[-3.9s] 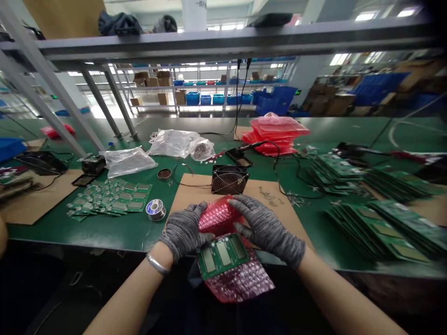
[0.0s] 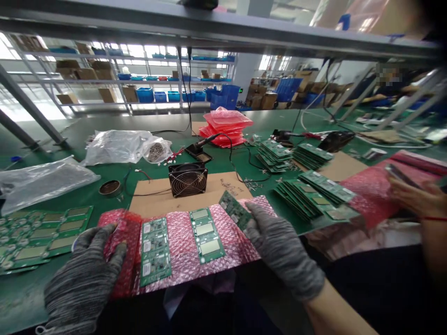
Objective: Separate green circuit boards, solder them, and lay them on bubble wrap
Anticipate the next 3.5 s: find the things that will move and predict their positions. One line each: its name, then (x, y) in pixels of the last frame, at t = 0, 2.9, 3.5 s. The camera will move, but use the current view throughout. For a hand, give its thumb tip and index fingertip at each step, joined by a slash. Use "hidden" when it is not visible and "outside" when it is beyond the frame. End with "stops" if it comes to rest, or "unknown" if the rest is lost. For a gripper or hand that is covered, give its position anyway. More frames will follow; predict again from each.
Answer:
pink bubble wrap sheet: (183, 246) (205, 234) (206, 233)
green circuit board with components: (155, 250) (158, 249) (159, 239)
right hand: (244, 218)/(236, 204) (167, 267)/(165, 246) (154, 266)/(153, 237)

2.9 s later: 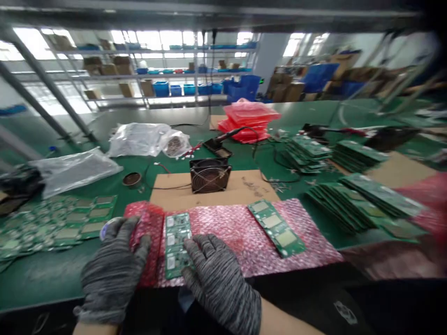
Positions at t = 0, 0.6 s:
green circuit board with components: (178, 245) (180, 235)
right hand: (189, 266)/(186, 243) (177, 263)/(175, 233)

